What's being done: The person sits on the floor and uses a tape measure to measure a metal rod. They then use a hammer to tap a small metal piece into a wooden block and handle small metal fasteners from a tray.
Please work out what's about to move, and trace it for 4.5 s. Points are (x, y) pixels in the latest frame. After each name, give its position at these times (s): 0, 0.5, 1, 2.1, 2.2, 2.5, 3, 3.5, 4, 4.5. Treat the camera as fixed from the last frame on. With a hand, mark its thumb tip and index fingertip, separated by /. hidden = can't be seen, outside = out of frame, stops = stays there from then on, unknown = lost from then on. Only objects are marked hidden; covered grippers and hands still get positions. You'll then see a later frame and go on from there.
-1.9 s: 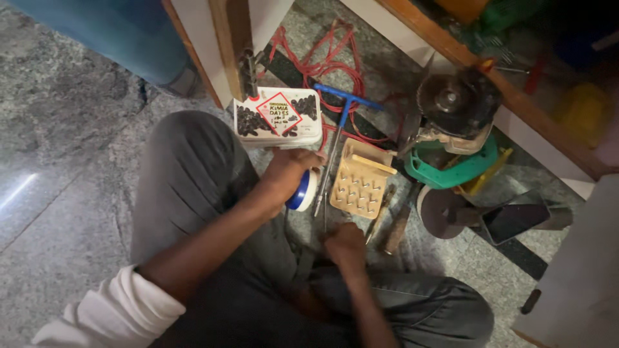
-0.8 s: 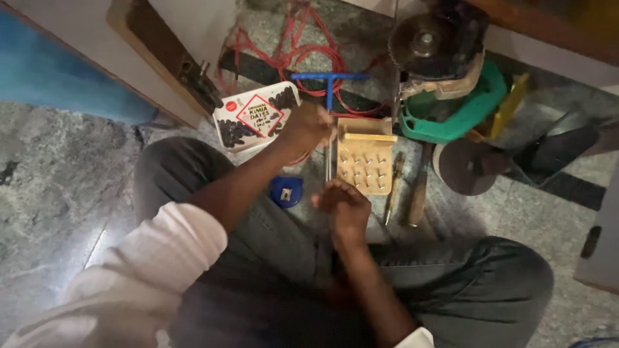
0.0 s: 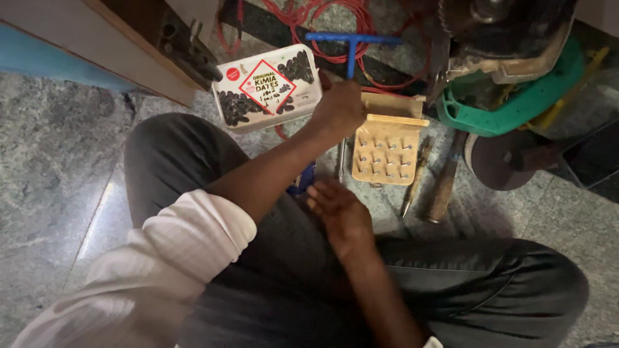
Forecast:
blue and white tape measure: (303, 179) (303, 179) (303, 179) (303, 179) (303, 179) (303, 179) (306, 199) (354, 213) (347, 201) (328, 230)
thin metal rod: (348, 143) (352, 143) (352, 146) (343, 140) (341, 145) (367, 179) (356, 208) (346, 230) stops
left hand: (363, 107)/(354, 100) (362, 107)/(352, 101) (359, 107)/(352, 100) (352, 101)/(348, 82) (351, 109)/(349, 90) (361, 181)/(362, 161) (310, 205)/(311, 186) (367, 249)/(361, 218) (355, 221)/(363, 201) (350, 214)/(358, 208)
right hand: (330, 196)/(330, 179) (395, 201)/(392, 196) (400, 188)/(390, 178) (385, 196)/(381, 197) (383, 199)/(382, 199) (366, 204)/(357, 192) (362, 219)/(363, 213) (376, 211)/(372, 202) (501, 206)/(496, 210) (492, 197)/(482, 195)

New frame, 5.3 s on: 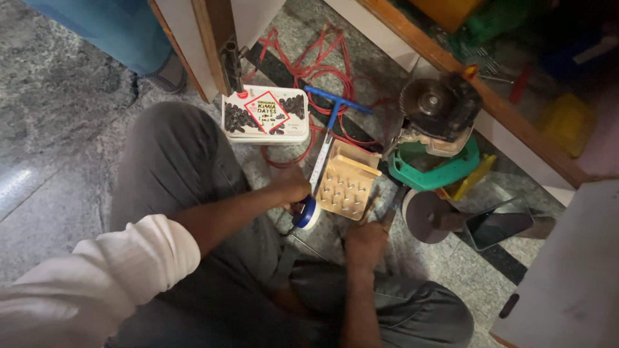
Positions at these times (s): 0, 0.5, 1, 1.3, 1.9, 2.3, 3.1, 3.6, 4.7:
blue and white tape measure: (307, 213) (305, 217) (307, 218) (307, 219) (307, 221) (308, 221) (313, 203) (335, 206) (405, 239)
small wooden-handled hammer: (368, 214) (384, 215) (354, 203) (344, 200) (336, 198) (335, 198) (348, 208) (345, 224) (431, 230)
left hand: (307, 190)/(303, 196) (305, 194)/(299, 199) (302, 201)/(297, 203) (307, 196)/(302, 202) (306, 195)/(303, 198) (307, 199)/(303, 203) (318, 178)/(317, 180) (333, 183)/(331, 179) (304, 233)/(305, 230)
right hand: (360, 218)/(364, 232) (370, 219)/(366, 220) (356, 200)/(350, 188) (334, 195)/(335, 188) (333, 193)/(336, 193) (332, 193)/(336, 193) (339, 209)/(346, 193) (324, 207)/(344, 198) (425, 222)/(429, 229)

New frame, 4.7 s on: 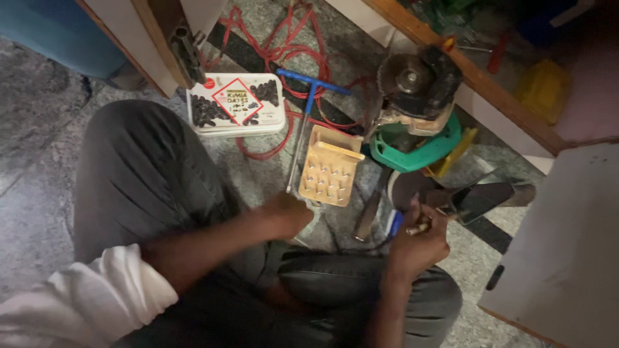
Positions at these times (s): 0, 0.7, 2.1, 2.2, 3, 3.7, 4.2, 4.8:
blue and white tape measure: (396, 224) (406, 232) stops
thin metal rod: (300, 241) (296, 179) hidden hidden hidden hidden hidden hidden
small wooden-handled hammer: (418, 228) (360, 217) (389, 220) (377, 216) (366, 210) (366, 208) (365, 210) (368, 213)
left hand: (292, 227)/(294, 224) (312, 150)/(305, 158) (321, 141)/(318, 131) (321, 140)/(318, 129) (322, 140)/(318, 126) (320, 139)/(314, 127) (319, 141)/(314, 130) (319, 144)/(317, 135)
right hand: (414, 207)/(419, 213) (366, 202)/(341, 193) (384, 199)/(383, 195) (365, 199)/(371, 195) (352, 199)/(359, 193) (352, 196)/(355, 190) (352, 199)/(356, 191) (351, 206)/(358, 195)

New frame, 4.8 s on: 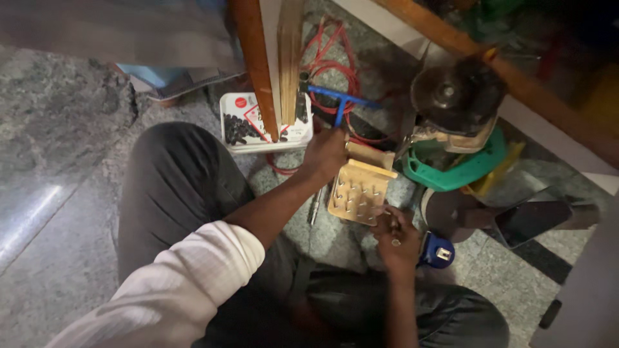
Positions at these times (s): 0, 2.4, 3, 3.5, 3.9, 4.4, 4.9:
small wooden-handled hammer: (395, 228) hidden hidden hidden (402, 254) (478, 222) (522, 216)
left hand: (345, 154)/(343, 145) (311, 165)/(317, 160) (310, 170)/(314, 164) (308, 174)/(310, 166) (300, 165)/(308, 155) (307, 158)/(315, 147) (313, 156)/(320, 148)

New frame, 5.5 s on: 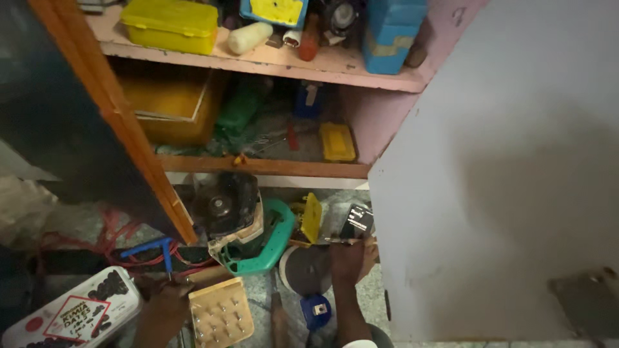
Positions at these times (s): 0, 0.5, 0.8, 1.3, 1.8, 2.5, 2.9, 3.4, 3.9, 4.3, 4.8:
thin metal rod: hidden hidden hidden hidden hidden hidden hidden (183, 267) (205, 282) (211, 283) (211, 283)
small wooden-handled hammer: (346, 241) (311, 300) outside (352, 249) (368, 241) (362, 248) (320, 301) (314, 320) (323, 313) (314, 307) (306, 310)
left hand: (187, 296)/(190, 284) (194, 298)/(198, 292) (205, 295)/(206, 284) (193, 295)/(198, 285) (194, 293)/(200, 288) (195, 291)/(198, 288) (197, 292)/(195, 285) (183, 285)/(178, 279) (204, 289)/(204, 280) (207, 291)/(208, 282) (211, 291)/(206, 283)
right hand: (336, 238)/(361, 238) (293, 290)/(320, 280) (259, 333)/(268, 330) (337, 249)/(363, 240) (353, 240)/(376, 239) (342, 238)/(370, 241) (303, 286)/(308, 288) (297, 295)/(292, 301) (311, 291)/(292, 294) (282, 302)/(286, 291) (278, 311)/(277, 297)

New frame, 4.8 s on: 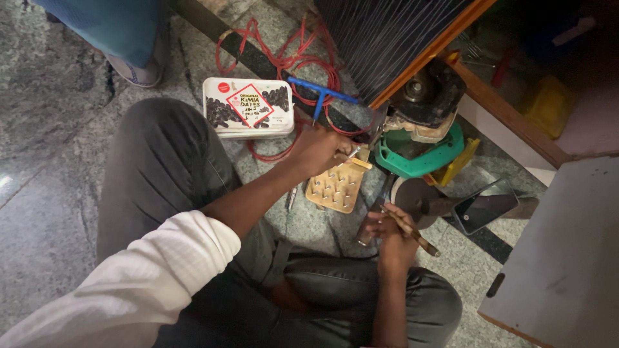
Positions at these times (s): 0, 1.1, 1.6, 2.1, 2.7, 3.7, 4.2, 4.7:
thin metal rod: (350, 157) (349, 165) (344, 168) (344, 168) (348, 165) (348, 165) (345, 167) (347, 149)
small wooden-handled hammer: (410, 231) (375, 184) (355, 176) (357, 177) (413, 190) (360, 174) (368, 180) (399, 194)
right hand: (386, 216)/(388, 204) (361, 206)/(362, 208) (349, 201)/(355, 199) (355, 203)/(357, 201) (392, 208)/(388, 207) (352, 201)/(354, 207) (357, 201)/(361, 204) (382, 205)/(378, 211)

